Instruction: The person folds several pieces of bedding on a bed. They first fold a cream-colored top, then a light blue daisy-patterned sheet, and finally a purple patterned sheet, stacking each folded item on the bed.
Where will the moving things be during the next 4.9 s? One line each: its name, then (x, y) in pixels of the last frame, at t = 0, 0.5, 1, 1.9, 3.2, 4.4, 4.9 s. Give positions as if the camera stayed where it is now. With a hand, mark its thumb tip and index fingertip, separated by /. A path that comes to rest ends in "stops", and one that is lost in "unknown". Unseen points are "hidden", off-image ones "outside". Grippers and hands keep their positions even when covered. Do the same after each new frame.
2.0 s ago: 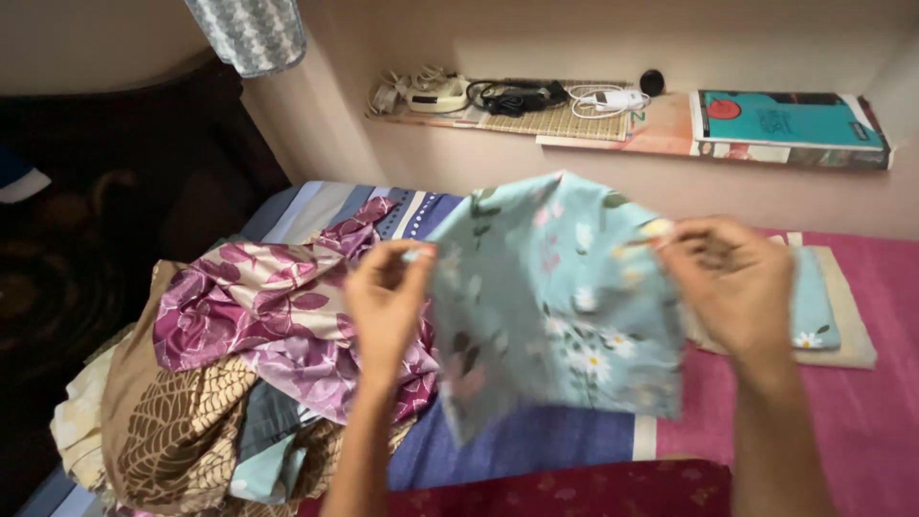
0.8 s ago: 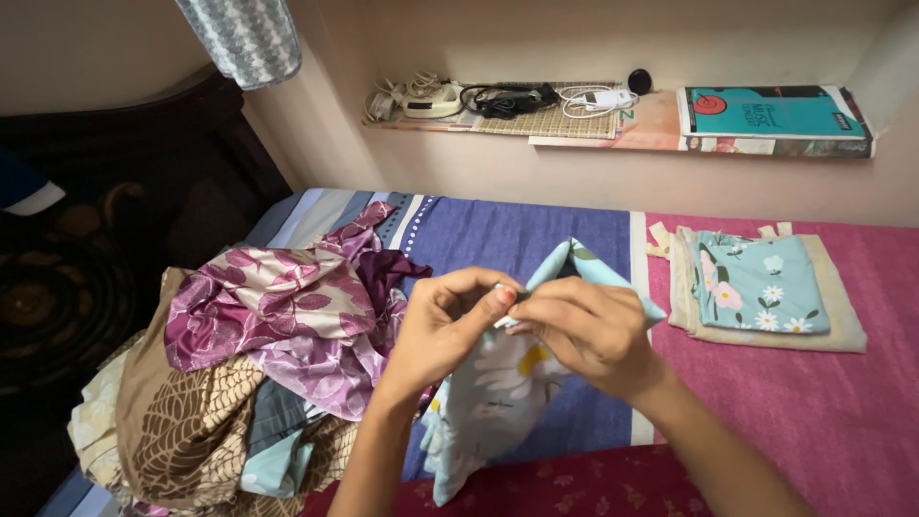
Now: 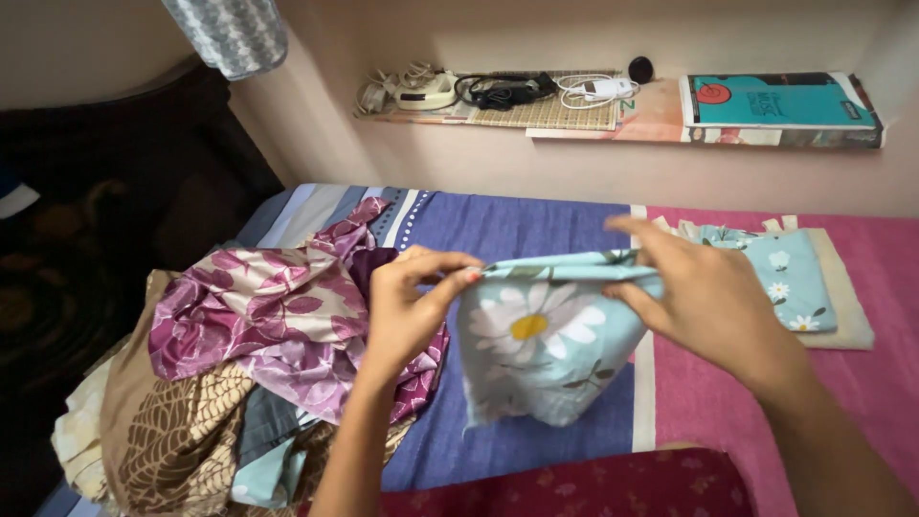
light blue daisy-patterned cloth: (549, 333) (553, 199) (546, 371) (543, 330) (751, 263) hidden hidden
purple leaf-patterned satin cloth: (287, 316) (287, 316) (287, 316) (287, 316) (287, 316) (285, 334) (343, 329)
left hand: (471, 277)/(473, 265) (480, 211)/(482, 202) (515, 487)/(521, 483) (518, 367)/(488, 329) (669, 330)/(654, 294) (350, 356)/(270, 373) (413, 373)/(417, 357)
right hand: (614, 295)/(620, 255) (619, 212)/(623, 197) (616, 474)/(608, 467) (577, 324)/(581, 318) (758, 305)/(783, 299) (499, 382)/(512, 338) (463, 406)/(482, 340)

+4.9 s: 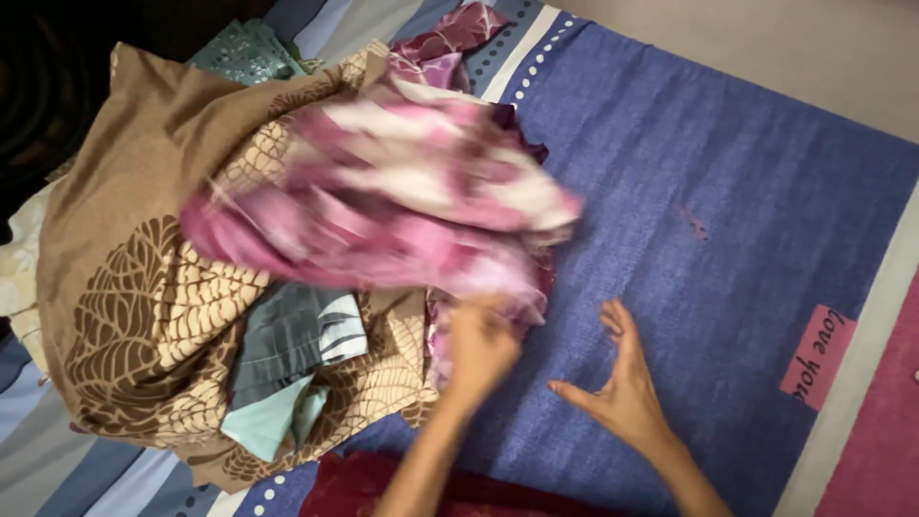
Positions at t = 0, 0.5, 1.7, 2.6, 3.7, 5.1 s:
purple leaf-patterned satin cloth: (402, 201) (561, 265) (668, 275) (696, 329) (666, 297) (664, 273)
left hand: (501, 315)/(512, 295) (546, 327)/(554, 314) (572, 352)/(543, 284) (547, 305)/(503, 264) (437, 277)/(411, 239) (440, 297)/(454, 245)
right hand: (559, 382)/(617, 303) (618, 364)/(638, 326) (717, 339)/(734, 295) (912, 339)/outside outside outside

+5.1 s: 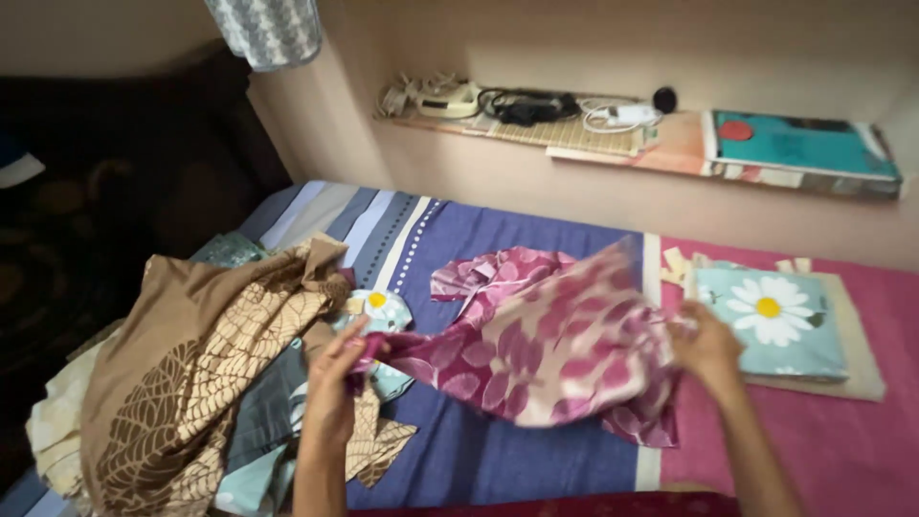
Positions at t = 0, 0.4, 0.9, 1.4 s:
purple leaf-patterned satin cloth: (546, 337) (578, 346) (567, 350) (581, 352)
left hand: (362, 340)/(368, 316) (462, 367)/(477, 347) (422, 359)/(414, 308) (574, 434)/(501, 363)
right hand: (665, 324)/(682, 302) (505, 419)/(503, 357) (523, 410)/(519, 404) (530, 363)/(524, 351)

